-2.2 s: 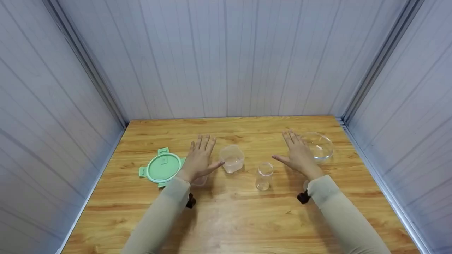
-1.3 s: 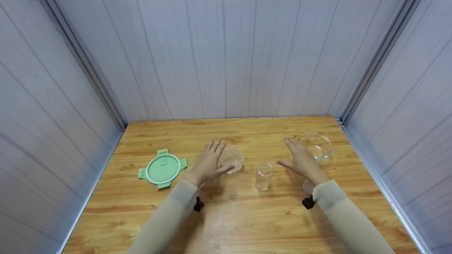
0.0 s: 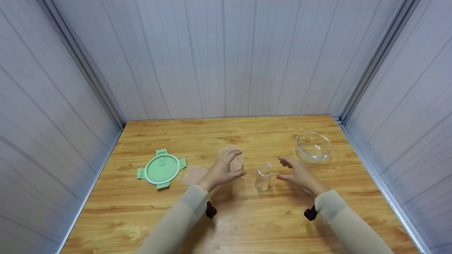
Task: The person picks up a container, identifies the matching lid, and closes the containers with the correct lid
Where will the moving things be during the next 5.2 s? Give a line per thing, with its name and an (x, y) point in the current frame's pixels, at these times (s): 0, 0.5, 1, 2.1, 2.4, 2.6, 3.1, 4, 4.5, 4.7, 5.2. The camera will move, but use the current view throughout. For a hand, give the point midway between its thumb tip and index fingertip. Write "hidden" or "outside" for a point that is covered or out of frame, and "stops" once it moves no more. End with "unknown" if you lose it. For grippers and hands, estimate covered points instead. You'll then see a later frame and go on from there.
clear cylindrical jar: (263, 177) (263, 177) (263, 177) (263, 176) (262, 177) (259, 177) (253, 179) (243, 187) (240, 190) stops
left hand: (242, 161) (249, 164) (255, 168) (262, 170) (260, 171) (258, 171) (251, 173) (241, 181) (237, 184) (237, 186) (236, 188)
right hand: (275, 165) (272, 170) (268, 174) (264, 179) (263, 179) (261, 179) (255, 181) (246, 190) (244, 193) stops

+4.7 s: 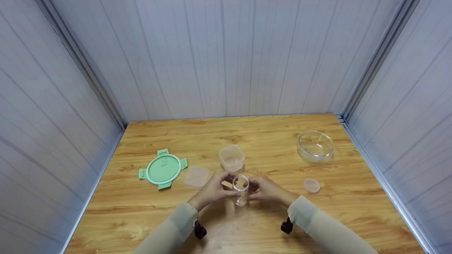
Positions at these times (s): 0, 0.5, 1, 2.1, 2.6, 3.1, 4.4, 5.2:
right hand: (245, 193) (243, 195) (244, 191) (274, 178) (288, 176) (296, 178) (305, 184) (301, 178)

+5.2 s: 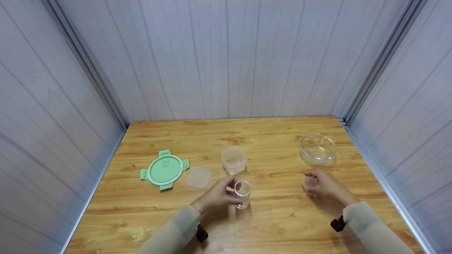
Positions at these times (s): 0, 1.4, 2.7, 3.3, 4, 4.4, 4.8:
small round translucent lid: (310, 183) (295, 174) (279, 172) (274, 172) (269, 172) (263, 173) (257, 176)
right hand: (303, 181) (288, 171) (274, 172) (268, 172) (263, 172) (257, 173) (251, 175)

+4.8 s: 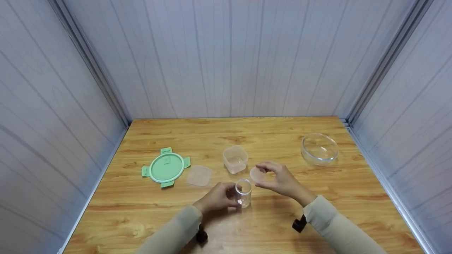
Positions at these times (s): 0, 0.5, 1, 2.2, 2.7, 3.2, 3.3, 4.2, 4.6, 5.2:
small round translucent lid: (258, 175) (252, 179) (248, 182) (244, 185) stops
right hand: (252, 174) (247, 180) (244, 182) (239, 185) (239, 185) (238, 186) (238, 186) (240, 182) (240, 184) (241, 186)

